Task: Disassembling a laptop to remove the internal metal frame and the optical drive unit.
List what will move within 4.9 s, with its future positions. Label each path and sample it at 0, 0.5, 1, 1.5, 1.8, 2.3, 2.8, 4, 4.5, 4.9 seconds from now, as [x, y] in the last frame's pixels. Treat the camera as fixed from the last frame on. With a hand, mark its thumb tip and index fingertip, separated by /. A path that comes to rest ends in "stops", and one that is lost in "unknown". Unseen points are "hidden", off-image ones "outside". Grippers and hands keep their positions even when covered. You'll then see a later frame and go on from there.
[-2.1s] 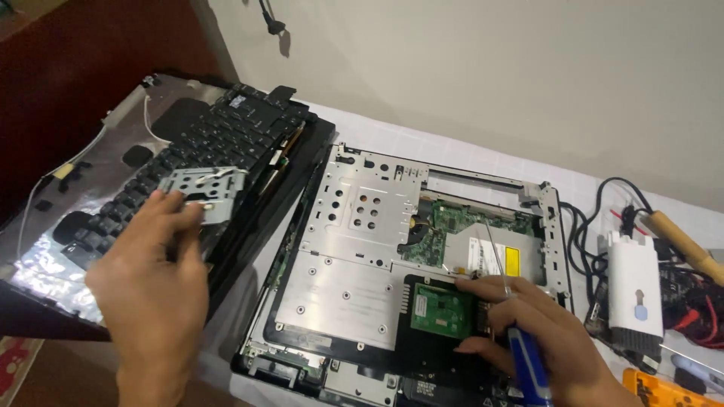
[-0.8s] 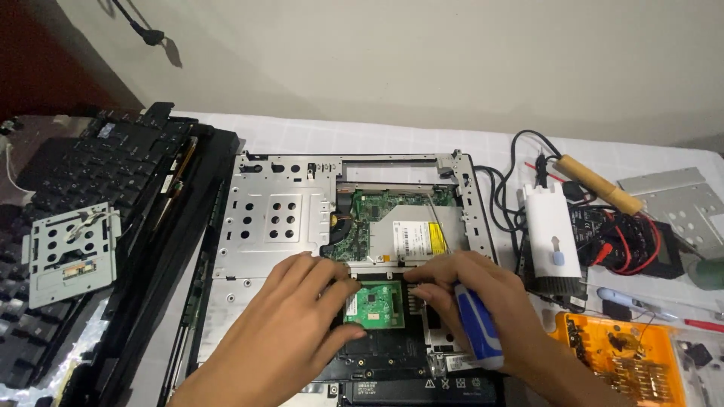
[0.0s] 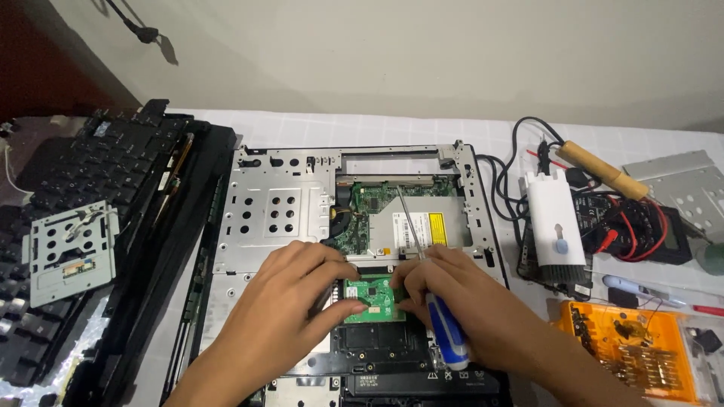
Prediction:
blue-handled screwdriver: [434, 298] [432, 303] [435, 310] [440, 300] [438, 307] [438, 302] [443, 279] [305, 251] stops
white cleaning brush: [557, 228] [557, 228] [557, 228] [557, 228] [557, 228] [557, 228] [557, 228] [395, 266] [398, 281] [424, 245]
left hand: [363, 309]/[357, 278] [361, 309]/[356, 279] [362, 306]/[356, 279] [383, 317]/[387, 302] [376, 322]/[382, 305] [367, 315]/[366, 292] [394, 344]/[399, 267] [304, 303]/[311, 276] stops
right hand: [409, 314]/[415, 305] [402, 315]/[417, 317] [418, 329]/[421, 325] [419, 315]/[425, 312] [426, 327]/[427, 319] [425, 317]/[427, 317] [428, 291]/[437, 243] [369, 311]/[377, 251] [370, 327]/[366, 268] [399, 285]/[406, 254]

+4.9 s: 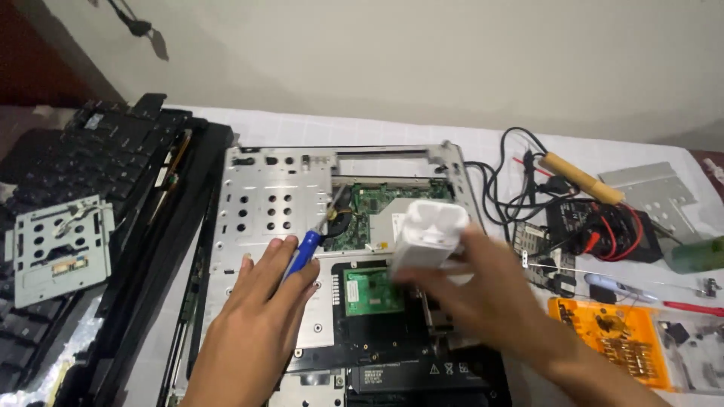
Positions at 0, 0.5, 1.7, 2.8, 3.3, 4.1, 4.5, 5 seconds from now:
green and black touchpad board: [374, 291] [374, 291] [374, 291] [375, 289] [387, 283] [415, 258] [415, 223] [394, 207]
blue-handled screwdriver: [310, 243] [319, 239] [312, 240] [310, 239] [312, 239] [315, 269] stops
white cleaning brush: [428, 240] [532, 230] [531, 241] [531, 241] [531, 241] [531, 241] [531, 241] [519, 227]
left hand: [311, 296]/[316, 270] [314, 298]/[316, 271] [313, 296]/[318, 268] [314, 298]/[318, 269] [315, 298]/[319, 268] [403, 295]/[375, 220] [409, 226]/[408, 213] [389, 223]/[381, 199]
right hand: [405, 279]/[409, 250] [509, 234]/[530, 238] [401, 300]/[397, 287] [420, 295]/[399, 290] [425, 284]/[417, 286] [445, 268]/[423, 277] [492, 224]/[484, 211] [499, 233]/[529, 191]

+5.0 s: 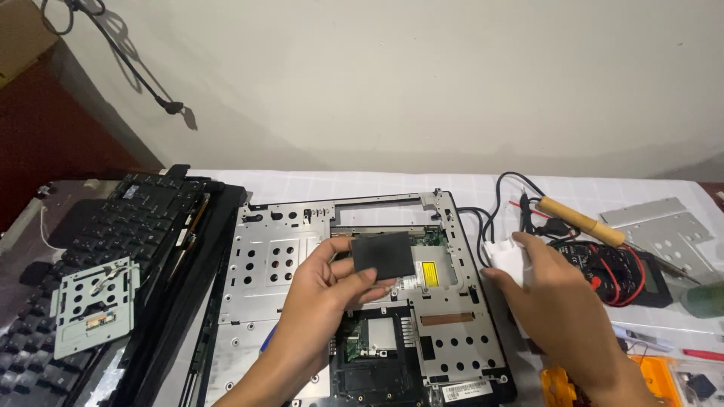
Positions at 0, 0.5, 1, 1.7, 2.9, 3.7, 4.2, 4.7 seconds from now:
green and black touchpad board: [382, 256] [409, 271] [446, 252] [459, 259] [462, 275] [454, 284] [426, 319] [430, 307]
white cleaning brush: [509, 271] [468, 354] [459, 340] [364, 253] [392, 294] [373, 274] [362, 304] [375, 311]
left hand: [374, 273]/[368, 249] [397, 286]/[392, 258] [447, 336]/[431, 286] [356, 268]/[347, 224] [385, 305]/[392, 257] [370, 279]/[366, 244] [412, 315]/[389, 290] [408, 297]/[383, 280]
right hand: [490, 277]/[517, 235] [439, 307]/[413, 314] [466, 257]/[426, 307] [460, 281]/[446, 262] [478, 302]/[447, 237] [434, 320]/[456, 234] [412, 363]/[434, 270] [425, 373]/[444, 248]

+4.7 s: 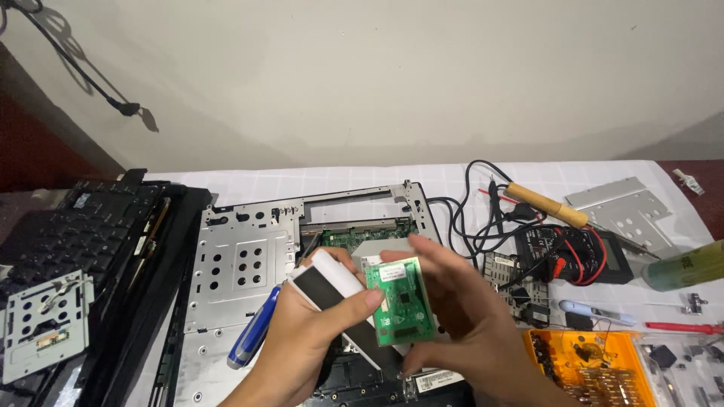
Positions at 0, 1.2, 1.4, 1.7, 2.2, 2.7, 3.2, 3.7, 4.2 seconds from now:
green and black touchpad board: [400, 301] [408, 289] [397, 315] [403, 312] [411, 299] [410, 291] [419, 290] [424, 280] [423, 299]
white cleaning brush: [345, 309] [324, 293] [326, 282] [323, 273] [319, 285] [330, 309] [339, 297] [361, 292] [334, 266]
left hand: [379, 292]/[354, 277] [317, 286]/[317, 257] [306, 272]/[309, 242] [320, 271]/[308, 238] [334, 294]/[317, 253] [346, 327]/[332, 275] [331, 281]/[330, 243] [369, 293]/[358, 232] [361, 268]/[344, 221]
right hand: [395, 369]/[411, 241] [400, 337]/[398, 257] [385, 362]/[385, 271] [397, 355]/[402, 265] [409, 340]/[399, 258] [412, 345]/[400, 264] [417, 341]/[403, 259] [416, 346]/[398, 257] [418, 345]/[402, 252]

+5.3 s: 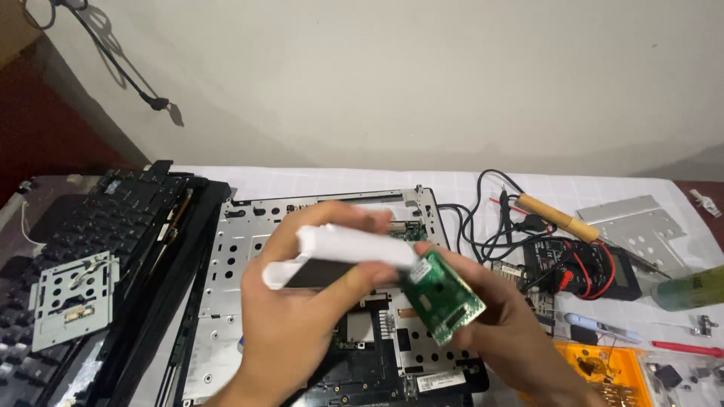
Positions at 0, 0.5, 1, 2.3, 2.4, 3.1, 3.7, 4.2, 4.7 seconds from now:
green and black touchpad board: [441, 296] [455, 285] [483, 263] [537, 223] [527, 227] [355, 278] [48, 283] [74, 289] [68, 296]
white cleaning brush: [339, 259] [376, 275] [350, 247] [491, 289] [492, 289] [490, 253] stops
left hand: [391, 271]/[364, 220] [391, 264]/[383, 217] [396, 250]/[376, 206] [510, 283]/[490, 234] [507, 286]/[505, 279] [338, 286]/[322, 297] [35, 299]/[36, 322] [73, 333]/[92, 295] [281, 308]/[274, 287]
right hand: [446, 337]/[421, 251] [439, 333]/[425, 256] [494, 297]/[450, 222] [522, 229]/[507, 209] [509, 240]/[496, 227] [430, 291]/[405, 288] [409, 292]/[388, 288] [409, 287]/[390, 286] [418, 299]/[403, 273]

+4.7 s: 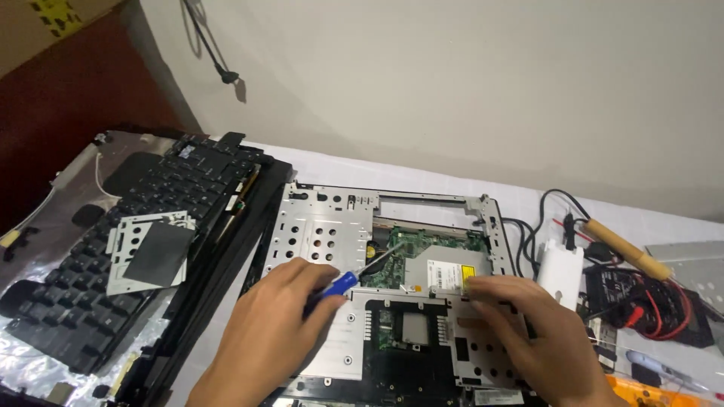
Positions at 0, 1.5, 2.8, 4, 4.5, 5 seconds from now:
blue-handled screwdriver: [346, 282] [294, 270] hidden [390, 321] stops
laptop internal metal frame: [387, 292] [429, 255] [369, 274] [112, 230] [166, 211] [166, 211]
left hand: [343, 298]/[335, 276] [324, 280]/[306, 248] [189, 242]/[206, 255] [89, 286]/[24, 258] [410, 324]/[409, 282] [426, 303]/[416, 269]
right hand: [483, 312]/[470, 283] [470, 324]/[502, 259] [516, 302]/[521, 265] [489, 306]/[492, 274] [487, 298]/[494, 274] [481, 307]/[487, 276]

